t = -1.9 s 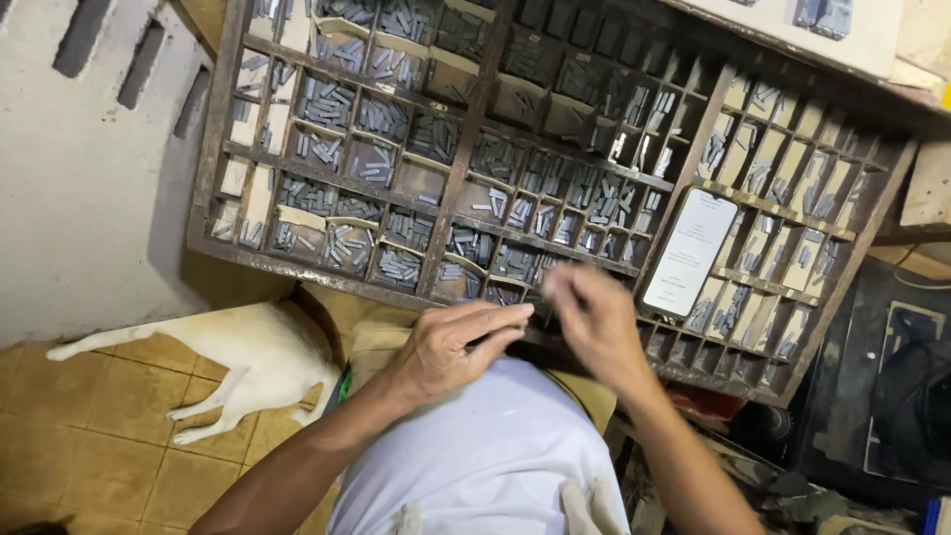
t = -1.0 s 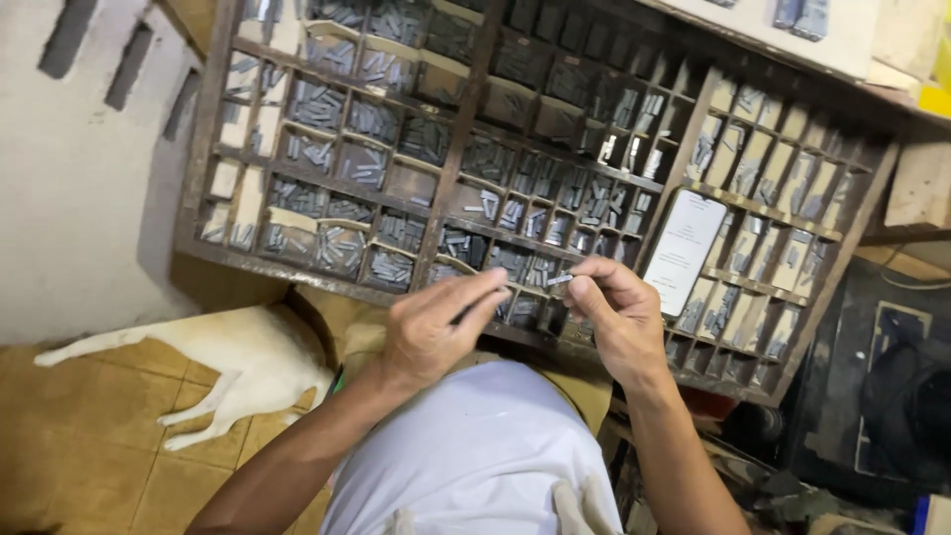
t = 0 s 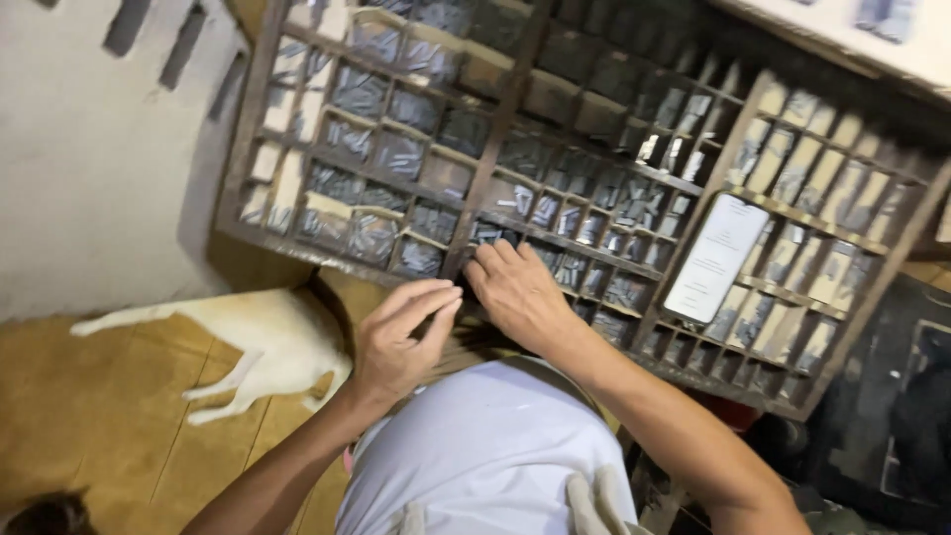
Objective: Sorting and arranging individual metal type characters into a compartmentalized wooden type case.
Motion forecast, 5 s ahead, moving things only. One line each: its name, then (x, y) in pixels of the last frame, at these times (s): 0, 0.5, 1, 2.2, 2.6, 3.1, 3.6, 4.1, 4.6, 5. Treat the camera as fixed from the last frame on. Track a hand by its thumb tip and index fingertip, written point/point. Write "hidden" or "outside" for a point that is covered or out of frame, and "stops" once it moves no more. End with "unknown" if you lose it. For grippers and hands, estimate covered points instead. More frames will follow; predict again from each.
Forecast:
short row of metal type: (526, 297) (521, 302) hidden (537, 278) (537, 279) (575, 283) (539, 287) (501, 290) (462, 294) (494, 312)
small metal type piece: hidden hidden hidden hidden hidden hidden hidden hidden (481, 270) (520, 288)
left hand: (451, 302)/(460, 297) (518, 311)/(527, 289) (535, 309)/(562, 297) (532, 281)/(545, 277) (535, 282)/(547, 276) (575, 286)/(588, 274) (584, 316)/(609, 303) (469, 337)/(486, 331) (474, 299)/(471, 271) (489, 312)/(496, 291)
right hand: (473, 277)/(477, 279) (528, 302)/(524, 294) (627, 271)/(618, 253) (636, 266)/(621, 240) (623, 254)/(621, 242) (643, 291)/(634, 292) (599, 307)/(590, 315) (503, 292)/(500, 293) (492, 284)/(491, 277) (526, 298)/(525, 288)

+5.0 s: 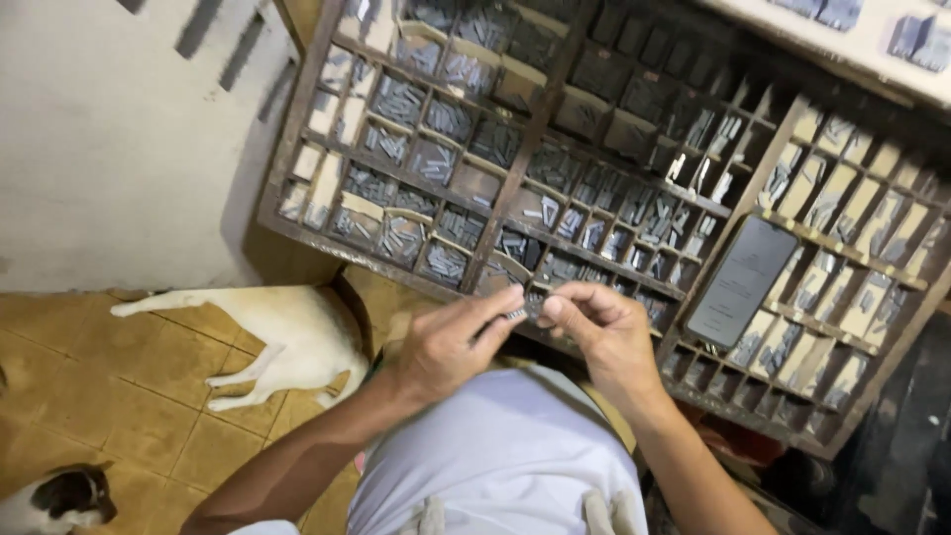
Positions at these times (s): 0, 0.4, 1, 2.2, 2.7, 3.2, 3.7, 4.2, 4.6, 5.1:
short row of metal type: (514, 315) (525, 303) (553, 313) (568, 308) (558, 304) (554, 306) (564, 304) (589, 312) (608, 315) (595, 299)
small metal type piece: hidden hidden hidden hidden hidden (636, 274) (649, 307) (607, 313) hidden hidden
left hand: (509, 315)/(518, 294) (523, 308)/(536, 288) (550, 316)/(564, 288) (568, 307)/(580, 278) (562, 307)/(569, 273) (561, 306)/(566, 273) (569, 304)/(577, 278) (581, 311)/(600, 292) (595, 318)/(614, 304) (597, 303)/(610, 283)
right hand: (547, 305)/(546, 295) (536, 305)/(524, 300) (560, 316)/(556, 308) (584, 303)/(581, 286) (614, 251)/(615, 243) (634, 271)/(640, 262) (664, 319)/(665, 307) (623, 314)/(616, 314) (629, 319)/(616, 316) (717, 268)/(812, 264)

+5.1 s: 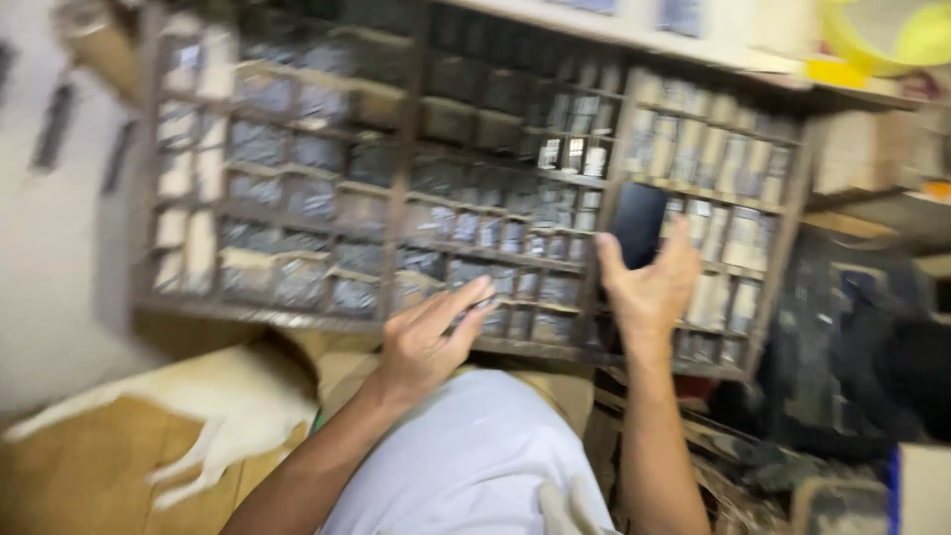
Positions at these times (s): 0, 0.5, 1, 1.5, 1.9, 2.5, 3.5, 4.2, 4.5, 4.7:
short row of metal type: (484, 302) (471, 304) (392, 287) (418, 322) (420, 314) (428, 306) (478, 312) (460, 258) (446, 271) (437, 278)
left hand: (489, 304)/(493, 283) (477, 305)/(475, 279) (407, 293)/(398, 265) (424, 333)/(428, 308) (430, 318)/(427, 279) (438, 316)/(445, 296) (485, 313)/(493, 295) (444, 271)/(463, 246) (363, 307)/(379, 295) (369, 314)/(382, 304)
right hand: (603, 239)/(678, 217) (602, 243)/(669, 230) (603, 240)/(676, 218) (602, 168)/(580, 154) (585, 159)/(583, 161) (589, 169)/(583, 181) (533, 310)/(528, 305) (472, 258)/(455, 264) (480, 324)/(478, 324) (466, 331)/(454, 332)

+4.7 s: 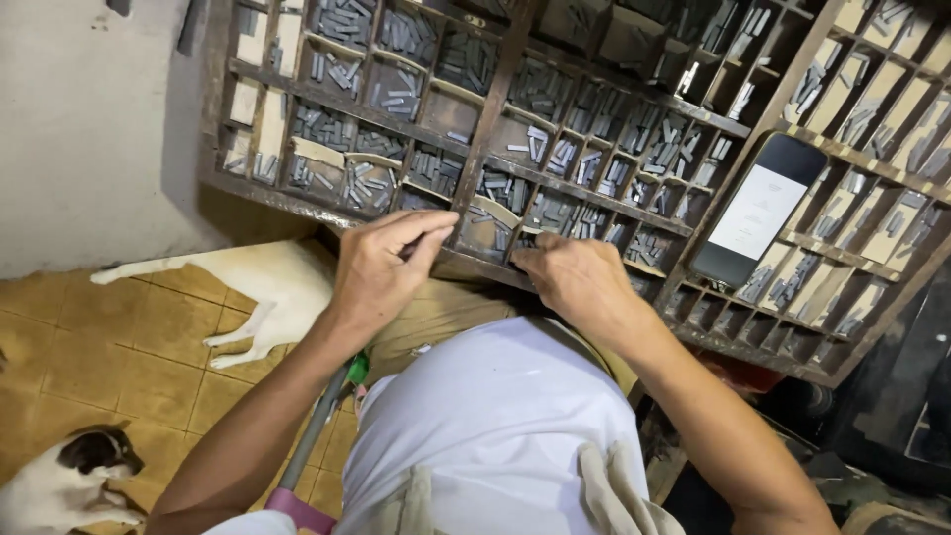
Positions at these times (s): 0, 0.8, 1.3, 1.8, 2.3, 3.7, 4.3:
short row of metal type: (528, 208) (482, 234) (479, 233) (526, 268) (528, 269) hidden (634, 287)
left hand: (439, 233)/(456, 225) (479, 240)/(497, 218) (479, 242)/(493, 216) (516, 280)/(535, 259) (523, 276)/(543, 247) (537, 273)/(568, 227) (605, 291)/(635, 258)
right hand: (536, 271)/(522, 269) (537, 266)/(524, 271) (525, 279)/(517, 271) (551, 291)/(550, 283) (572, 285)/(572, 267) (571, 283)/(559, 268) (631, 295)/(635, 268)

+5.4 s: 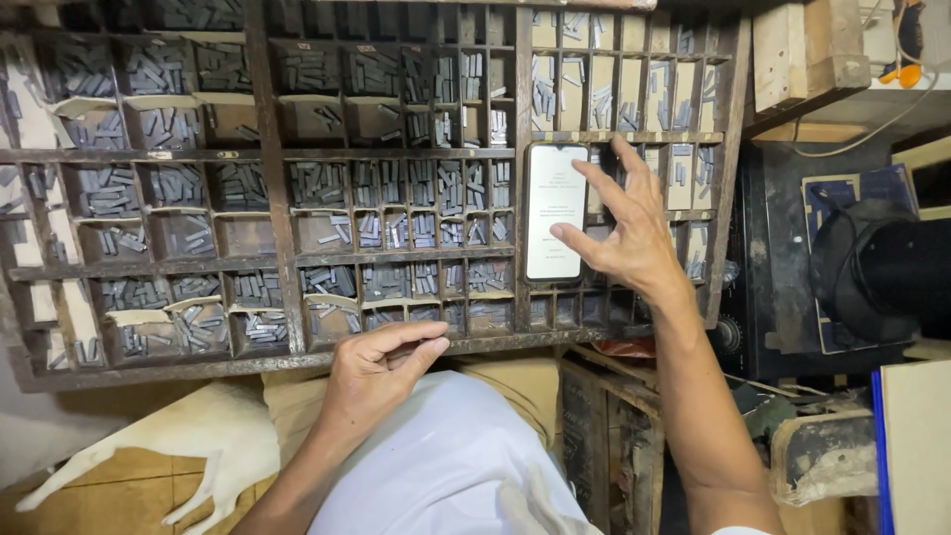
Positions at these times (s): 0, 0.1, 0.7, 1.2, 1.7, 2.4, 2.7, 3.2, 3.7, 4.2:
short row of metal type: hidden hidden (473, 316) (474, 320) (476, 322) (476, 324) hidden hidden hidden outside
left hand: (442, 347)/(445, 328) (445, 345)/(448, 325) (475, 321)/(472, 287) (467, 329)/(466, 294) (471, 332)/(471, 298) (471, 336)/(472, 299) (468, 328)/(471, 294) (442, 338)/(433, 284) (312, 315)/(285, 279) (296, 316)/(268, 278)
right hand: (559, 233)/(575, 163) (573, 221)/(593, 159) (503, 324)/(494, 312) (487, 331)/(480, 319) (489, 334)/(482, 320) (489, 337)/(483, 321) (484, 335)/(483, 316) (454, 319)/(453, 307) outside outside

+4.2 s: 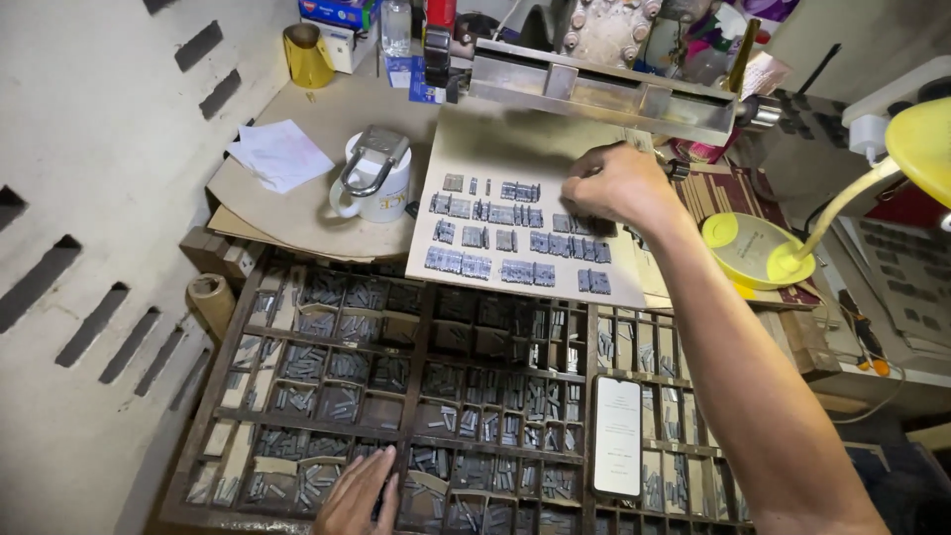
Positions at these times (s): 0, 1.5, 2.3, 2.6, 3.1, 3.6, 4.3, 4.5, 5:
short row of metal type: (571, 195) (493, 184) (515, 190) (515, 190) (515, 190) hidden hidden hidden hidden
left hand: (401, 485)/(394, 445) (401, 485)/(398, 452) (402, 486)/(399, 452) (404, 485)/(399, 451) (396, 475)/(395, 452) (406, 471)/(410, 451) (410, 471)/(415, 453) (406, 473)/(413, 454) (350, 490)/(358, 481)
right hand: (564, 191)/(579, 193) (490, 191)/(491, 191) (570, 203)/(567, 191) (571, 202)/(567, 191) (660, 198)/(644, 201) (698, 479)/(689, 488) (694, 484)/(686, 490) (692, 483)/(684, 489) (695, 484)/(688, 498)

